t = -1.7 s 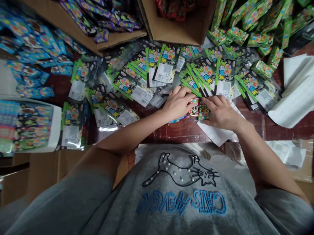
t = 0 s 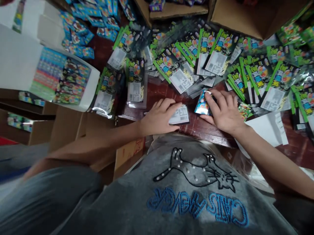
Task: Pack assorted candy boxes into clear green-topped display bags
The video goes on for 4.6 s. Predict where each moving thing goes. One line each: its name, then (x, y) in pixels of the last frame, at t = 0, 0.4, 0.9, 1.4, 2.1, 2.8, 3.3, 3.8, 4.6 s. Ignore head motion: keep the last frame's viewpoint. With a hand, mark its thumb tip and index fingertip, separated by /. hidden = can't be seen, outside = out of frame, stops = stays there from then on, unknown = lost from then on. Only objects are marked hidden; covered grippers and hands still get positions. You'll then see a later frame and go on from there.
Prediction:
blue candy box: (203, 103) (196, 119) (201, 109) (195, 121) hidden hidden hidden hidden hidden
purple candy box: (212, 109) (212, 109) (212, 109) (212, 109) (202, 119) (210, 114) (200, 122) hidden hidden
red candy box: (220, 120) (220, 120) (220, 120) (220, 120) (220, 120) (220, 120) (220, 120) (227, 116) (228, 112)
clear green-topped display bag: (172, 115) (173, 117) (176, 114) (176, 117) (179, 116) (182, 115) (184, 117) (188, 113) (191, 113)
left hand: (176, 125)/(182, 104) (178, 126)/(186, 108) (179, 125)/(186, 103) (181, 128)/(188, 108) (184, 130)/(189, 106) (186, 128)/(192, 103) (189, 130)/(195, 108) (191, 126)/(199, 106) (194, 128)/(204, 103)
right hand: (201, 117)/(203, 94) (196, 130)/(194, 111) (197, 122)/(204, 101) (194, 137)/(198, 108) (203, 126)/(204, 105) (206, 124)/(216, 103) (201, 134)/(203, 115) (212, 128)/(222, 105) (216, 128)/(220, 103)

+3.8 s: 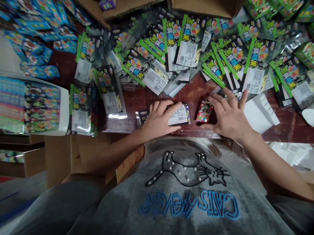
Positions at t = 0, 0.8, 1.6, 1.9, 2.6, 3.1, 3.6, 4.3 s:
red candy box: (205, 112) (200, 110) (196, 117) (196, 118) hidden hidden hidden hidden
green candy box: (227, 104) (227, 104) (227, 104) (227, 104) (203, 110) (201, 104) (202, 109) (202, 116)
clear green-topped display bag: (168, 116) (168, 116) (171, 117) (171, 118) (171, 113) (159, 114) stops
left hand: (178, 126)/(180, 104) (180, 128)/(182, 102) (184, 127)/(185, 104) (183, 128)/(190, 112) (182, 124)/(184, 100) (193, 119)/(190, 94) (203, 116)/(196, 113) (202, 120)/(202, 107)
right hand: (197, 125)/(202, 99) (199, 125)/(196, 99) (195, 128)/(192, 108) (197, 134)/(203, 98) (201, 122)/(199, 99) (199, 120)/(204, 83) (208, 103)/(204, 103) (206, 111)/(209, 109)

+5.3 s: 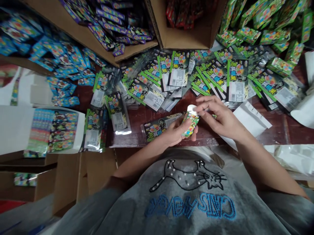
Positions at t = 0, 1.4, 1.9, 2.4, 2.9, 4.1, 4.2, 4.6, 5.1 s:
green candy box: (190, 123) (187, 105) (186, 112) (190, 117) (189, 118) (187, 128) (187, 129) (198, 121) (194, 117)
clear green-topped display bag: (161, 127) (161, 127) (161, 127) (161, 127) (161, 127) (161, 127) (161, 127) (165, 125) (168, 128)
left hand: (190, 120)/(194, 124) (182, 92)/(198, 105) (184, 105)/(179, 103) (189, 111)/(185, 104) (190, 114)/(191, 100) (186, 118)/(186, 117) (186, 119)/(186, 118) (184, 137)/(181, 115) (176, 137)/(177, 118)
right hand: (199, 114)/(196, 113) (189, 126)/(194, 89) (197, 112)/(202, 99) (195, 107)/(196, 105) (193, 106)/(196, 108) (189, 144)/(191, 118) (189, 145)/(190, 118) (195, 136)/(201, 112) (195, 132)/(200, 109)

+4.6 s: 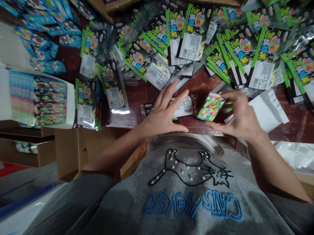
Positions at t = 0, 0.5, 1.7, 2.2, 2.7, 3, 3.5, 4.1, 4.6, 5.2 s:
green candy box: (211, 107) (207, 102) hidden hidden (224, 98) (210, 114) hidden hidden hidden hidden
clear green-topped display bag: (171, 108) (173, 111) (154, 116) (162, 114) (174, 111) (184, 114) (206, 110) (213, 108) (211, 107) (214, 105)
left hand: (189, 123)/(190, 98) (179, 122)/(183, 100) (166, 122)/(163, 120) unknown

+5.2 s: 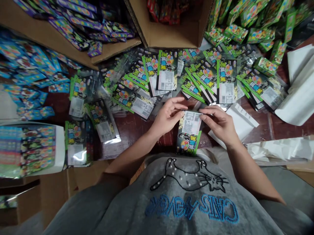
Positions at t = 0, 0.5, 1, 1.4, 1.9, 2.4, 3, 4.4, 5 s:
clear green-topped display bag: (189, 132) (195, 134) (209, 137) (209, 137) (207, 137) (210, 139) (204, 138) (181, 119) (189, 137)
left hand: (186, 113)/(186, 104) (200, 111)/(198, 112) (228, 123)/(226, 122) (229, 121)/(228, 122) (228, 122)/(228, 122) (230, 123)/(227, 121) (216, 123)/(218, 123) (175, 103)/(164, 98) (183, 130)/(177, 112)
right hand: (201, 118)/(200, 111) (211, 114)/(211, 115) (252, 112)/(248, 104) (250, 114)/(247, 117) (242, 111)/(241, 109) (240, 129)/(239, 127) (228, 131)/(250, 113) (229, 124)/(254, 104) (193, 130)/(201, 101)

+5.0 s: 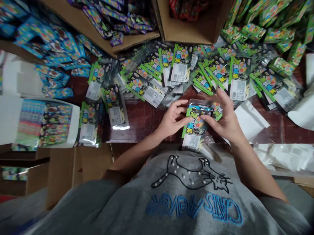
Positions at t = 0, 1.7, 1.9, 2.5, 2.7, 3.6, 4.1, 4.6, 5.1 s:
clear green-topped display bag: (196, 127) (196, 132) (198, 132) (193, 130) (148, 119) (82, 122) stops
clear green-topped display bag: (114, 107) (114, 107) (114, 107) (114, 107) (114, 107) (112, 102) (128, 104) (122, 101) (110, 99)
clear green-topped display bag: (146, 89) (146, 89) (146, 89) (146, 89) (146, 89) (146, 89) (146, 89) (145, 93) (151, 108)
left hand: (191, 118)/(187, 100) (195, 120)/(195, 116) (198, 118)/(198, 116) (191, 118)/(195, 113) (130, 100)/(132, 92) (132, 110)/(121, 103) (121, 108)/(107, 97) (123, 95)/(105, 88) (126, 102)/(122, 102)
right hand: (201, 119)/(214, 89) (215, 123)/(222, 98) (216, 120)/(216, 113) (198, 117)/(194, 112) (175, 103)/(164, 85) (115, 99)/(111, 83) (120, 101)/(118, 92) (129, 91)/(127, 77) (155, 107)/(153, 91)

